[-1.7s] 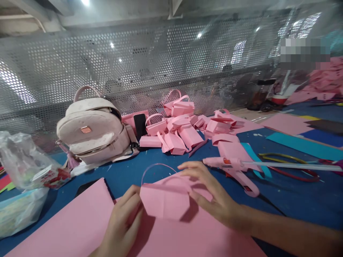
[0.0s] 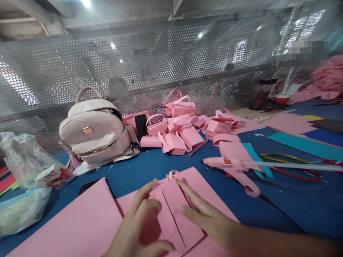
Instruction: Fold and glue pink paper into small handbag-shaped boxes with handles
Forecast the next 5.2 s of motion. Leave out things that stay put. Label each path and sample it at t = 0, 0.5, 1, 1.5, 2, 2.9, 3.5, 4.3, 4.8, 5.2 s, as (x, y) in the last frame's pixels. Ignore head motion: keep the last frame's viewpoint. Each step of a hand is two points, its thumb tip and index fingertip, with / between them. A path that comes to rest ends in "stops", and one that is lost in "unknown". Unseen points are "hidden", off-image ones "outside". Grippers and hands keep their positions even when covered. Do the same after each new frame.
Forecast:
pink paper handbag box: (176, 216) (177, 216) (175, 216) (175, 216) (171, 221) (166, 206) (163, 214) (160, 93) (159, 112) (157, 119)
left hand: (174, 246)/(161, 212) (171, 242)/(170, 216) (171, 243)/(168, 204) (168, 237)/(162, 207) (163, 214)/(161, 198) (164, 211)/(159, 197) (159, 196)/(153, 203) (160, 76)/(157, 75) (159, 93)/(155, 90) unknown
right hand: (177, 202)/(173, 178) (178, 201)/(175, 177) (183, 212)/(171, 185) (178, 203)/(168, 178) (178, 218)/(168, 185) (180, 214)/(169, 182) (179, 227)/(171, 182) (183, 221)/(172, 187) (182, 223)/(170, 190) (182, 225)/(171, 197)

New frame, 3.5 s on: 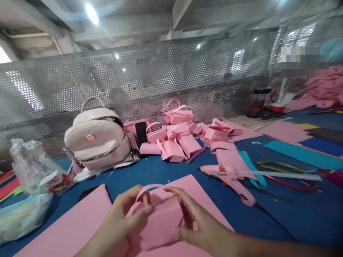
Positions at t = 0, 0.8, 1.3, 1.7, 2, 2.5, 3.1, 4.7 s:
pink paper handbag box: (160, 221) (158, 105) (158, 120) (156, 127) (156, 127) (156, 127) (158, 126) (159, 129)
left hand: (155, 202)/(149, 209) (159, 88)/(155, 87) (158, 102)/(155, 100) unknown
right hand: (174, 233)/(168, 189) (177, 228)/(168, 193) (177, 229)/(166, 197) (177, 231)/(166, 204) (178, 232)/(167, 210) (184, 233)/(167, 214) (185, 231)/(167, 215) outside

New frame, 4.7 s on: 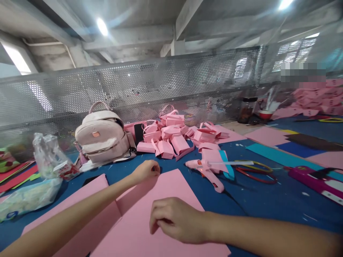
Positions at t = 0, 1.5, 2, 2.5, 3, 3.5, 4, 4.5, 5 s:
pink paper sheet: (155, 214) (155, 214) (155, 214) (155, 214) (155, 214) (152, 208) (149, 146) (155, 163) (167, 195)
right hand: (161, 222)/(151, 236) (161, 223)/(151, 238) (161, 223)/(151, 239) (161, 224)/(151, 239) (162, 225)/(153, 239) (157, 244)/(153, 249) (188, 205)/(175, 192) (169, 159)/(166, 158) (178, 182)/(170, 172)

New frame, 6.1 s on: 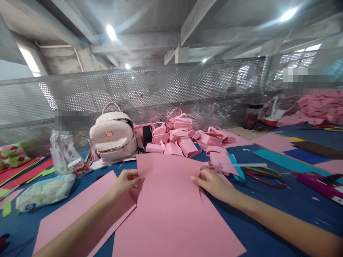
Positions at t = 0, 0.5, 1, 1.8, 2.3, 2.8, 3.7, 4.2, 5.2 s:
pink paper sheet: (171, 203) (173, 192) (173, 198) (168, 199) (179, 192) (175, 197) (163, 184) (163, 189) (160, 195)
left hand: (149, 178)/(140, 183) (145, 189)/(145, 182) (146, 181)/(155, 164) (151, 194)/(168, 181) (147, 165)/(159, 163) (129, 178)/(153, 163) (141, 199)/(157, 184) (149, 213)/(158, 192) (140, 197)/(152, 191)
right hand: (192, 176)/(193, 180) (198, 173)/(191, 158) (199, 195)/(174, 185) (211, 244)/(176, 212) (215, 195)/(186, 176) (227, 179)/(197, 162) (183, 190)/(168, 184) (176, 206)/(165, 183) (177, 201)/(166, 186)

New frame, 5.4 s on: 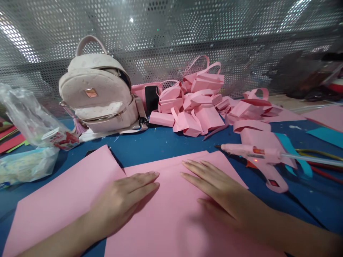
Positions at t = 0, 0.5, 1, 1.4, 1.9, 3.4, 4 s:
left hand: (143, 193)/(159, 185) (144, 197)/(162, 185) (143, 197)/(162, 186) (144, 198)/(162, 187) (145, 198)/(162, 189) stops

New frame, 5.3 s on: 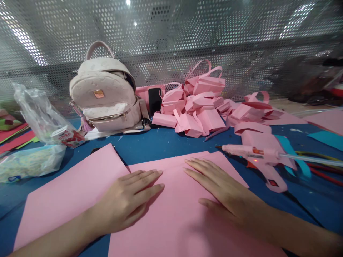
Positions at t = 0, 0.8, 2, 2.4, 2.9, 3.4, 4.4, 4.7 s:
pink paper sheet: (174, 193) (174, 193) (199, 210) (199, 232) (201, 240) (204, 244) (201, 245) (201, 246)
left hand: (146, 196)/(164, 186) (146, 197)/(165, 186) (160, 167)/(152, 149) (170, 186)/(144, 198) (171, 192)/(137, 202) (177, 196)/(158, 224) (174, 197)/(161, 227) (172, 196)/(152, 226)
right hand: (199, 201)/(185, 169) (199, 204)/(187, 169) (208, 206)/(189, 164) (203, 224)/(175, 177) (205, 226)/(177, 175) (204, 184)/(178, 179) (203, 203)/(179, 172) (202, 203)/(179, 172)

